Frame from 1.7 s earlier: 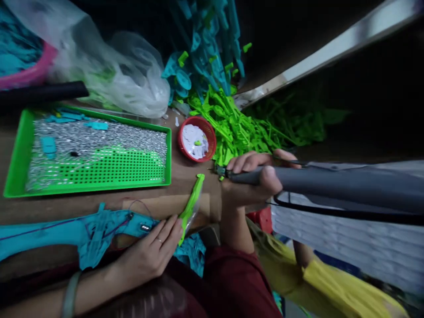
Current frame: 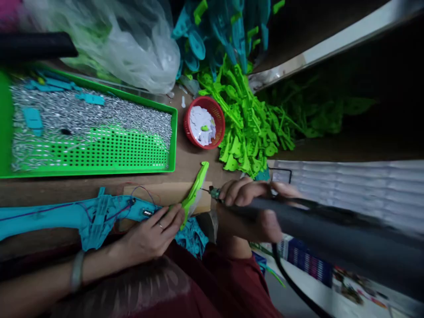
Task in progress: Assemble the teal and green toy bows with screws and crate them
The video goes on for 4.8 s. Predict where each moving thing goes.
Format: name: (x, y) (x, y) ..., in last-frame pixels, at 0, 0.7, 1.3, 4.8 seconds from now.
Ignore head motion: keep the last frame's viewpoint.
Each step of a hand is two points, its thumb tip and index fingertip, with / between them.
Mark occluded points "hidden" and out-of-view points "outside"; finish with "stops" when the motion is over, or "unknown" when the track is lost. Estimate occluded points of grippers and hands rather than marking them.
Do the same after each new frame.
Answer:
grey electric screwdriver: (318, 231) (277, 241) (201, 155) hidden
right hand: (265, 211)/(279, 188) (221, 222)/(220, 200) (171, 164)/(180, 141) unknown

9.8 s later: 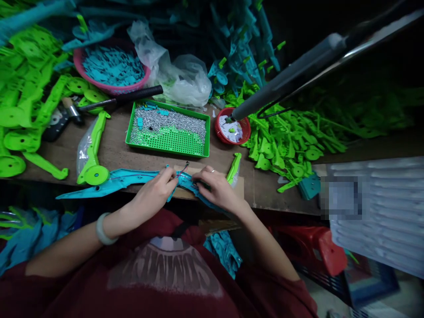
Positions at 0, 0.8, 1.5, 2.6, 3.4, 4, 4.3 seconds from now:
left hand: (173, 183)/(178, 184) (176, 189)/(179, 184) (172, 190)/(179, 185) (176, 194)/(177, 184) (174, 193)/(174, 187) (175, 196)/(174, 195) (176, 195)/(173, 199)
right hand: (198, 183)/(191, 184) (190, 190)/(188, 189) (184, 187)/(184, 189) (189, 170)/(180, 172) (190, 176)/(182, 175) (184, 175)/(182, 177) (178, 177)/(179, 181)

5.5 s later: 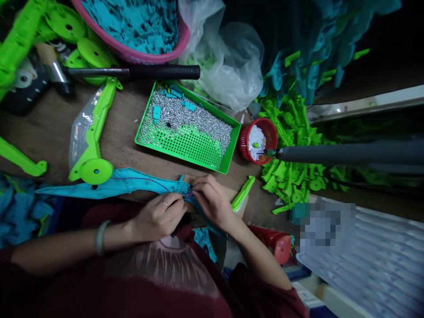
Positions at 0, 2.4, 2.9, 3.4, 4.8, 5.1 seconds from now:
teal bow half with green limbs and wiring: (178, 190) hidden hidden (70, 216) (170, 198) (170, 198)

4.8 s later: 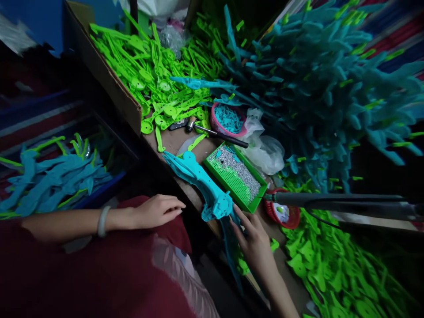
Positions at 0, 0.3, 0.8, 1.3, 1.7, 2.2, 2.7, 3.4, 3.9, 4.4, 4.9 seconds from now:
grey electric screwdriver: (341, 203) (341, 203) (341, 203) (341, 203) (341, 203) (341, 203) (341, 203) (341, 203) (352, 154) (363, 159) (358, 180)
teal bow half with green limbs and wiring: (207, 203) (207, 203) (207, 203) (207, 203) (216, 204) (222, 200) (227, 207) (221, 206) (222, 208) stops
teal bow cover half: (217, 203) (219, 205) (217, 203) (219, 205) (223, 202) (232, 203) (237, 209) (224, 203) (223, 205) stops
left hand: (181, 211)/(187, 209) (174, 195)/(183, 194) (177, 169)/(191, 154) (190, 190)/(211, 186) (221, 220)/(236, 221) (223, 227)/(248, 227) (243, 259)/(265, 260) (233, 237)/(248, 233) (221, 218)/(233, 214) (240, 198)/(246, 192) (247, 190)/(252, 189)
right hand: (233, 222)/(232, 204) (232, 224)/(233, 206) (228, 224)/(232, 205) (250, 270)/(254, 245) (261, 273)/(268, 262) (261, 288)/(266, 275) (285, 295)/(296, 287) (311, 229)/(340, 218) (297, 155)/(319, 148) (306, 154)/(316, 146) (303, 172)/(313, 168)

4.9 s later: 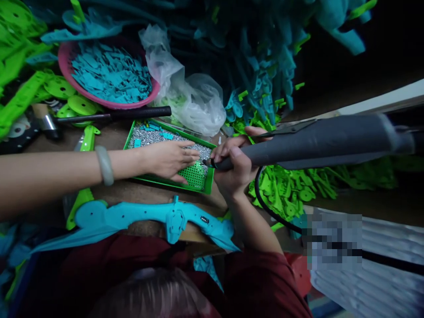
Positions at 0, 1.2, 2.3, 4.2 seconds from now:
grey electric screwdriver: (308, 144) (255, 146) (230, 256) (276, 173)
left hand: (189, 182)/(197, 172) (168, 245)/(181, 231) (165, 245)/(176, 238) (158, 229)/(170, 215)
right hand: (234, 146)/(245, 131) (213, 145)/(220, 136) (172, 241)/(170, 224) (203, 197)/(205, 176)

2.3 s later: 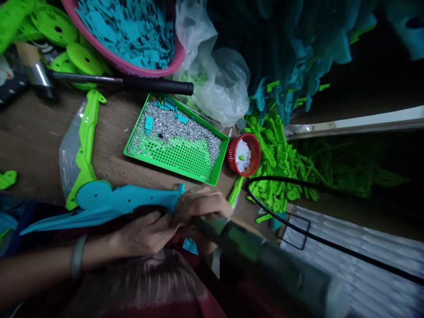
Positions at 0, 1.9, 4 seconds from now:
grey electric screwdriver: (268, 261) (340, 177) (272, 105)
teal bow half with green limbs and wiring: (174, 205) (180, 214) (191, 208)
teal bow cover half: (172, 200) (181, 211) (191, 204)
left hand: (169, 231)/(179, 225) (171, 219)/(182, 205) (215, 211)/(215, 214)
right hand: (193, 235)/(192, 217) (236, 195)/(239, 171) (240, 124)/(242, 118)

